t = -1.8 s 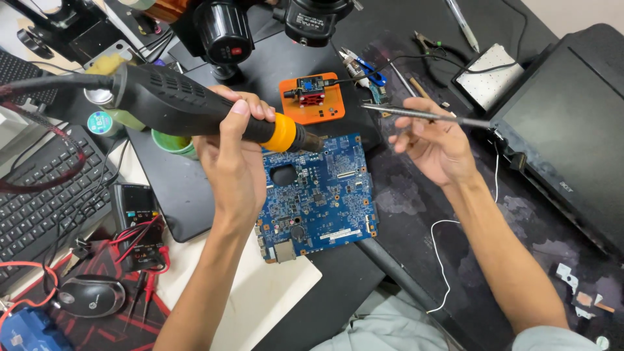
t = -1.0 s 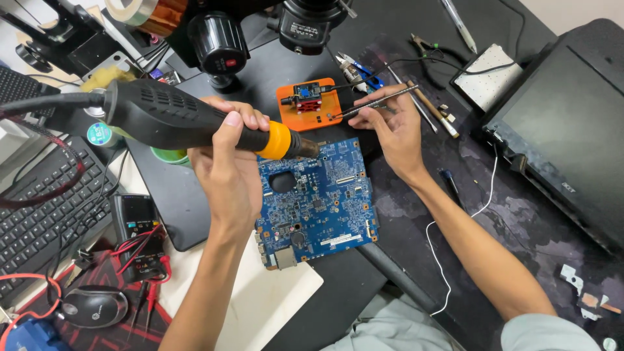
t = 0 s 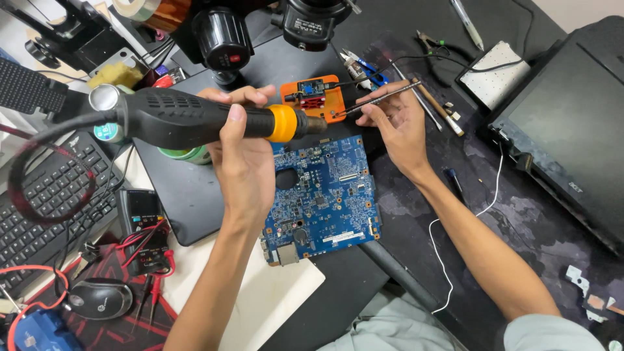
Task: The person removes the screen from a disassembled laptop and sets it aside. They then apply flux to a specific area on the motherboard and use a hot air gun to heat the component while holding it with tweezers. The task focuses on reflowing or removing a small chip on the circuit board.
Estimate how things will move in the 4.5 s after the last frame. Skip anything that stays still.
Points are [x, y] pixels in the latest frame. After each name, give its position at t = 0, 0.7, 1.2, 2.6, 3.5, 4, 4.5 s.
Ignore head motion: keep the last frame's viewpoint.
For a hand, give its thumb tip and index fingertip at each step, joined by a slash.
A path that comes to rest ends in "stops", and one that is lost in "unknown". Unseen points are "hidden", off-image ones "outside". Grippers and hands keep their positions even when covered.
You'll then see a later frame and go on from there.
black hot air gun with orange collar: [205, 119] [224, 110] [217, 111] [193, 121] stops
metal tweezers: [378, 98] [376, 99] [376, 98] [361, 139] stops
left hand: [238, 111]/[229, 100] [259, 101]/[243, 88] [252, 105]/[241, 94] [233, 120]/[229, 112] [231, 123]/[227, 115] stops
right hand: [366, 107]/[374, 96] [364, 108]/[371, 97] [365, 107]/[373, 95] [349, 148]/[356, 137] stops

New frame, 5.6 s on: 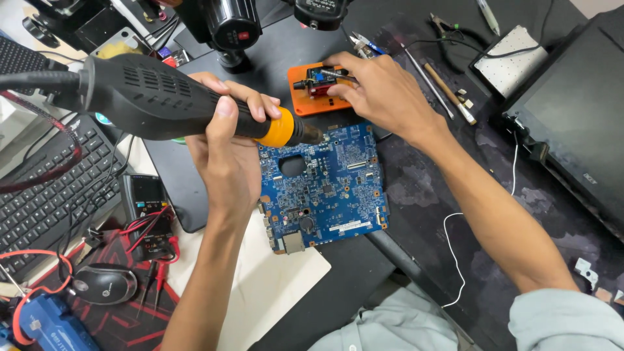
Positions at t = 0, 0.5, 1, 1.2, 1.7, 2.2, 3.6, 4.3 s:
black hot air gun with orange collar: [188, 104] [185, 103] [187, 102] [191, 103] [204, 105] [196, 102] [189, 107] [191, 108]
metal tweezers: [341, 76] [331, 91] [337, 84] [378, 57] [439, 102] [393, 174] [396, 111] [396, 112]
small blue and red electronic module with cable: [321, 81] [310, 100] stops
blue laptop motherboard: [325, 189] [325, 189] [325, 189] [325, 189] [325, 189] [324, 187] [312, 187] [312, 187]
left hand: [230, 104]/[226, 94] [226, 101]/[223, 93] [230, 103]/[225, 93] [233, 104]/[229, 95] [244, 105]/[240, 97] [243, 103]/[236, 95] [243, 104]/[226, 103] [246, 105]/[228, 105]
right hand: [331, 91]/[330, 63] [318, 110]/[317, 80] [318, 111]/[318, 69] [355, 82]/[354, 58] [425, 109]/[425, 100] [367, 203]/[398, 193] [392, 114]/[405, 105] [391, 115]/[404, 104]

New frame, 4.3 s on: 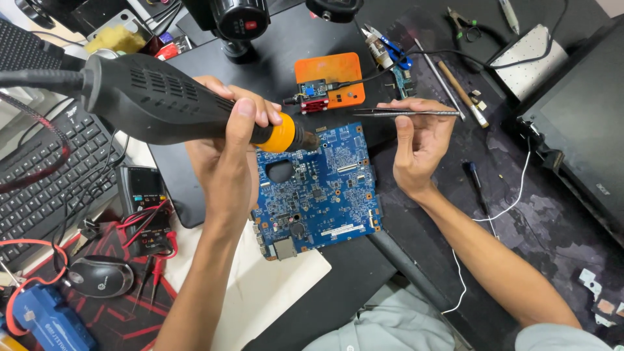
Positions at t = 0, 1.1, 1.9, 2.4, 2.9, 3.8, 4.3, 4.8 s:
metal tweezers: [407, 113] [412, 79] [410, 80] [411, 82] [389, 113] [381, 124] [381, 123] [374, 127]
right hand: [401, 116]/[416, 106] [409, 82]/[417, 73] [407, 83]/[416, 72] [407, 85]/[417, 73] [390, 117]/[401, 104] [376, 130]/[386, 118] [376, 129]/[387, 117] [369, 133]/[379, 122]

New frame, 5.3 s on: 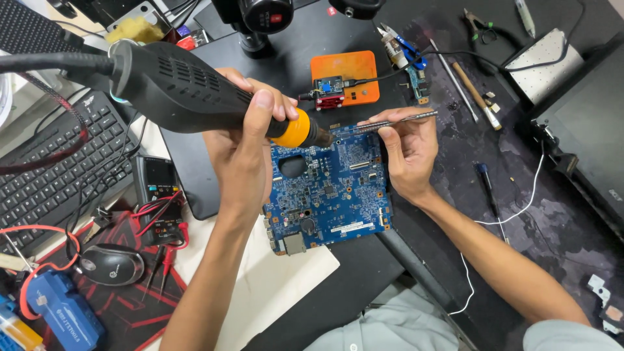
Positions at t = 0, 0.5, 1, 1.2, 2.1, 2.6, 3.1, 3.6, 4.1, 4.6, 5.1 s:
metal tweezers: [389, 122] [380, 128] [378, 129] [377, 130] [378, 129] [380, 129] [385, 130] [384, 130] [376, 137] stops
right hand: [383, 128]/[394, 118] [373, 134]/[383, 123] [370, 136]/[380, 125] [370, 137]/[380, 126] [370, 136]/[381, 125] [371, 136]/[382, 125] [377, 137]/[389, 125] [376, 138]/[390, 125] [368, 143]/[379, 131] stops

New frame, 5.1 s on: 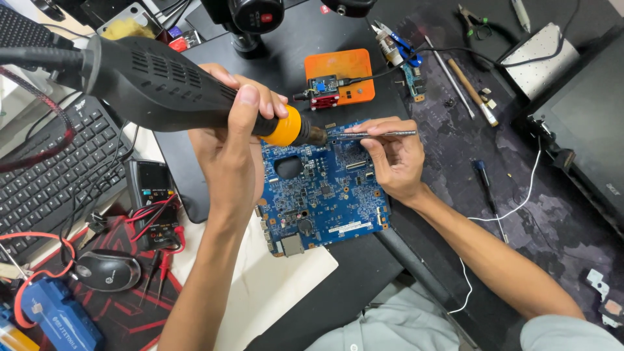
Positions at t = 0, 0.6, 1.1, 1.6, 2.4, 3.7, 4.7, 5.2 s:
metal tweezers: [372, 136] [372, 136] [373, 135] [394, 120] [378, 130] stops
right hand: [363, 142]/[374, 130] [363, 141]/[374, 131] [365, 141]/[376, 129] [387, 124]/[400, 113] [370, 136]/[382, 124] [366, 138]/[376, 127] stops

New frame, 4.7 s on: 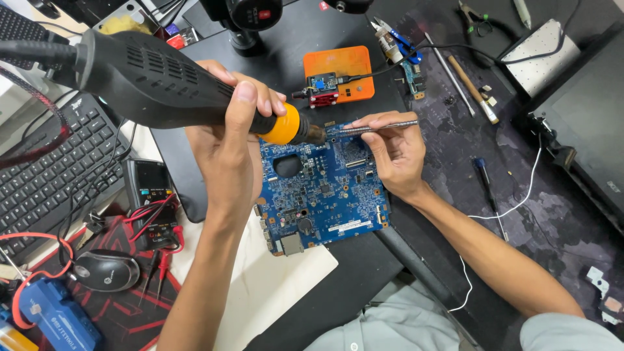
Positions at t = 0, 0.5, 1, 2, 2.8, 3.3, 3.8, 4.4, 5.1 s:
metal tweezers: [372, 129] [373, 129] [373, 129] [387, 121] [378, 127] stops
right hand: [365, 136]/[376, 124] [365, 137]/[375, 125] [365, 136]/[376, 124] [380, 127]/[393, 115] [370, 134]/[382, 123] stops

